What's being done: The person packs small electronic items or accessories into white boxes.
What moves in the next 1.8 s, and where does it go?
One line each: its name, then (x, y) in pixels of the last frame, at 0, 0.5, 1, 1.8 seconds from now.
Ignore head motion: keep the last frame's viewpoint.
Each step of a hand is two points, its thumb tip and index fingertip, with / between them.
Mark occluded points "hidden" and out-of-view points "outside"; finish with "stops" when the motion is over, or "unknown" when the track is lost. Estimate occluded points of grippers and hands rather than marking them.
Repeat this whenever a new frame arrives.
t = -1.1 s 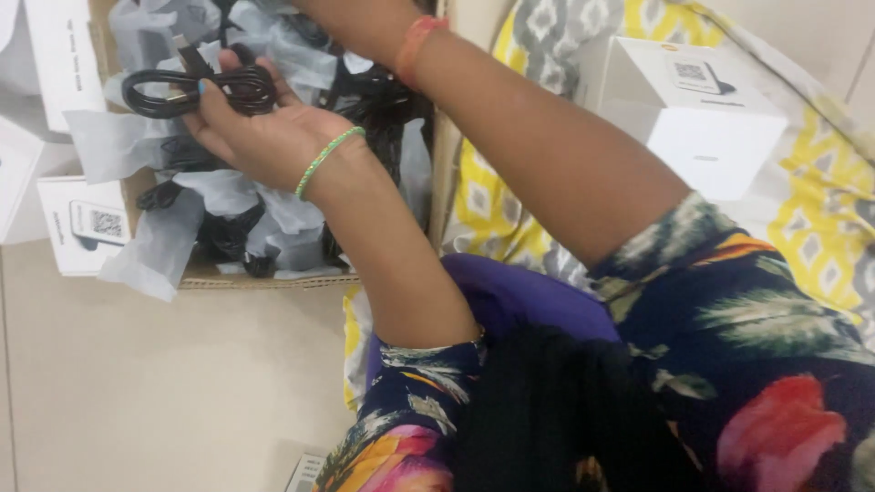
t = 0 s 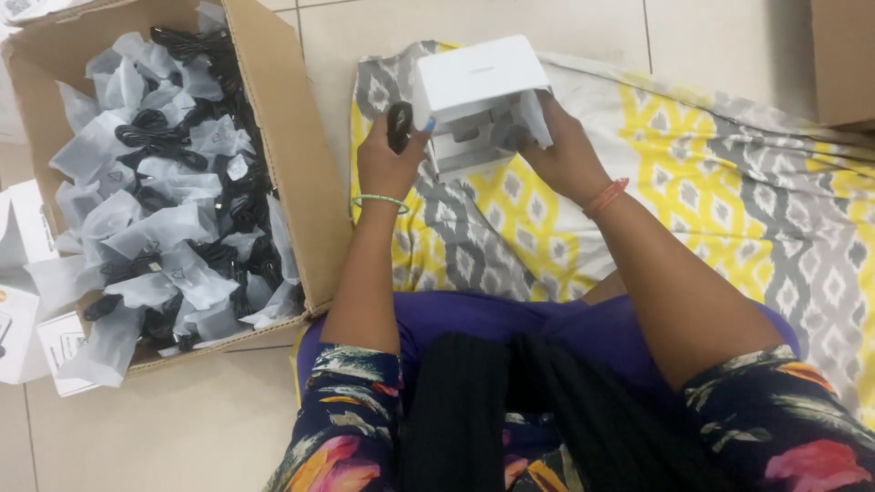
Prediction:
coiled black cable: (399, 126) (436, 148) (479, 145) (469, 113)
small white product box: (479, 104) (474, 79) (455, 84) (447, 79)
left hand: (429, 129)/(408, 125) (435, 150)/(444, 137) (458, 159)/(469, 133) (467, 111)/(460, 106)
right hand: (512, 142)/(517, 101) (498, 116)/(493, 118) (491, 109)/(484, 93) (482, 118)/(478, 112)

